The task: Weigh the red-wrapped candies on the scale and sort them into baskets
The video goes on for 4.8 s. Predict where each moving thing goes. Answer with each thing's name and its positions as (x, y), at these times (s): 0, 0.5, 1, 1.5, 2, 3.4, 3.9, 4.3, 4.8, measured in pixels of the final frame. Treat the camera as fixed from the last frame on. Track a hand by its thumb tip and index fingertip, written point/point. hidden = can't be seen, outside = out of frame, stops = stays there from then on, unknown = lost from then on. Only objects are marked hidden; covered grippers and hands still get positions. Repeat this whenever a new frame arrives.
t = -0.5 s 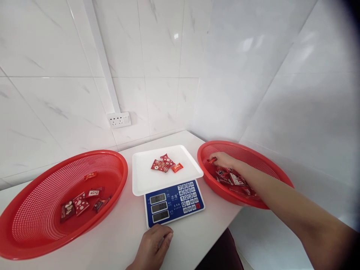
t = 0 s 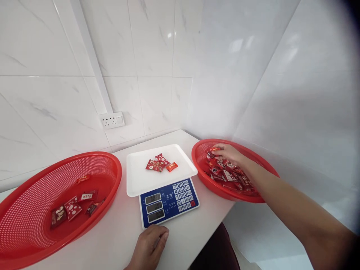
small orange-red candy: hidden hidden (209, 164) (167, 224) (165, 218) (164, 178) stops
red and black candy packet: hidden hidden hidden hidden hidden (167, 183) (154, 177) stops
red candy packet with gold edges: hidden hidden hidden (158, 261) (153, 255) (152, 248) (157, 259) (159, 256) (159, 256)
left hand: (166, 235)/(169, 236) (167, 236)/(170, 238) (163, 244)/(167, 213) (163, 227)/(164, 211) (158, 223)/(160, 214) (156, 223)/(155, 213) (165, 234)/(165, 218) (165, 233)/(165, 222) (164, 231)/(166, 231)
right hand: (212, 152)/(212, 150) (215, 150)/(216, 147) (202, 173)/(202, 167) (160, 231)/(160, 229) (159, 226)/(160, 226) (172, 188)/(173, 193) (167, 232)/(167, 235) (169, 246)/(171, 247) (169, 231)/(174, 241)

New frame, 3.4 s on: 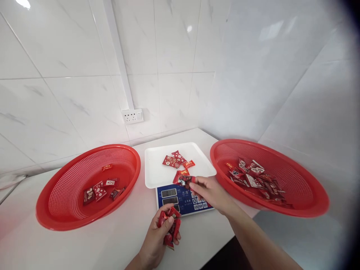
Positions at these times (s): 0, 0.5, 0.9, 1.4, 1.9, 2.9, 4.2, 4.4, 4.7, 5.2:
red and black candy packet: (184, 180) (171, 173) stops
red candy packet with dark center: hidden hidden hidden (187, 231) (195, 173) stops
red candy packet with gold edges: (169, 238) (173, 250) (175, 248) (175, 248) (175, 248) (179, 252) stops
small red candy packet: hidden hidden hidden hidden (181, 231) (187, 234) (191, 238) (191, 238) (190, 237) (189, 234)
left hand: (173, 217)/(171, 207) (182, 229)/(181, 213) (182, 227)/(181, 217) (181, 226)/(182, 226) (182, 225)/(182, 230) (188, 236)/(184, 234) (186, 233)/(184, 252) (186, 233)/(184, 252) (186, 232)/(182, 251) (186, 231)/(182, 248)
right hand: (190, 185)/(191, 190) (184, 227)/(183, 229) (185, 240)/(188, 242) (186, 226)/(191, 237) (201, 173)/(202, 179) (186, 240)/(185, 261) (182, 242)/(192, 258) (183, 243)/(192, 258) (182, 242)/(189, 256) (182, 238)/(186, 251)

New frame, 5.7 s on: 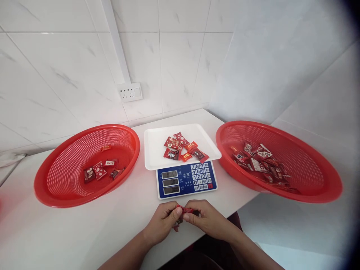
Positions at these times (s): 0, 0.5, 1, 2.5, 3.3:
red candy packet with gold edges: (177, 224) (177, 223) (178, 223) (179, 221) (194, 219)
small red candy packet: (188, 211) (187, 209) (218, 182) (195, 223) (206, 206)
left hand: (183, 207)/(180, 220) (182, 207)/(180, 220) (182, 207)/(180, 220) (181, 211)/(182, 205) (135, 182)/(131, 164)
right hand: (182, 214)/(183, 222) (182, 212)/(185, 217) (216, 181)/(208, 179) (183, 230)/(177, 220) (196, 212)/(197, 213)

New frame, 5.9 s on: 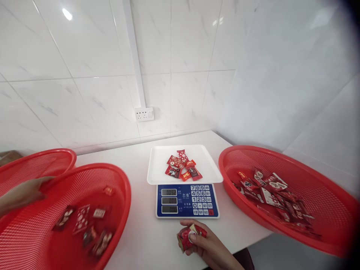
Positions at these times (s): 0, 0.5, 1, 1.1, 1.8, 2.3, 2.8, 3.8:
red plastic basket: (37, 167) (71, 183) (92, 192) (98, 179) stops
dark red patterned candy packet: (174, 161) (174, 161) (174, 161) (174, 161) (174, 161) (177, 162) (137, 153) (126, 179)
red and black candy packet: (173, 172) (173, 172) (173, 172) (173, 172) (173, 172) (176, 167) (138, 155) (108, 190)

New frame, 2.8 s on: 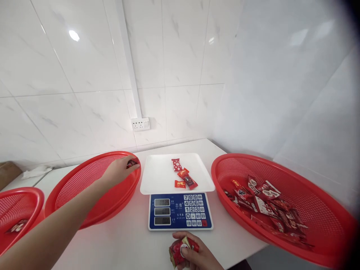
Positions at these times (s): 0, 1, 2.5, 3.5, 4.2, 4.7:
red candy packet with white dots: (177, 164) (173, 165) (110, 204) stops
dark red patterned candy packet: (131, 163) (120, 188) stops
small orange-red candy: (180, 184) (180, 184) (180, 184) (177, 177) (136, 188) (106, 195)
red and black candy packet: (132, 164) (101, 200) stops
red candy packet with gold edges: (178, 253) (178, 250) (178, 250) (179, 250) (177, 250) (179, 182)
small red candy packet: (193, 245) (194, 244) (194, 245) (194, 245) (192, 244) (191, 182)
left hand: (139, 164)/(136, 164) (176, 163)/(175, 159) (182, 168)/(181, 162) (177, 175)/(175, 172) (127, 185)/(127, 175) (160, 249)/(167, 247)
right hand: (183, 250)/(174, 237) (182, 247)/(175, 235) (183, 248)/(175, 236) (183, 248)/(176, 235) (180, 247)/(174, 237) (178, 178)/(176, 177)

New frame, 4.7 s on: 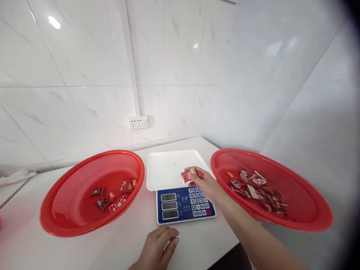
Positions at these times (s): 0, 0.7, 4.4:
red candy packet with gold edges: (187, 175) (173, 169) (173, 169)
small red candy packet: (199, 174) (187, 162) (181, 174)
left hand: (175, 240)/(181, 237) (171, 233)/(174, 236) (173, 231)/(176, 221)
right hand: (188, 171)/(184, 171) (181, 166)/(180, 162) (233, 167)/(226, 167)

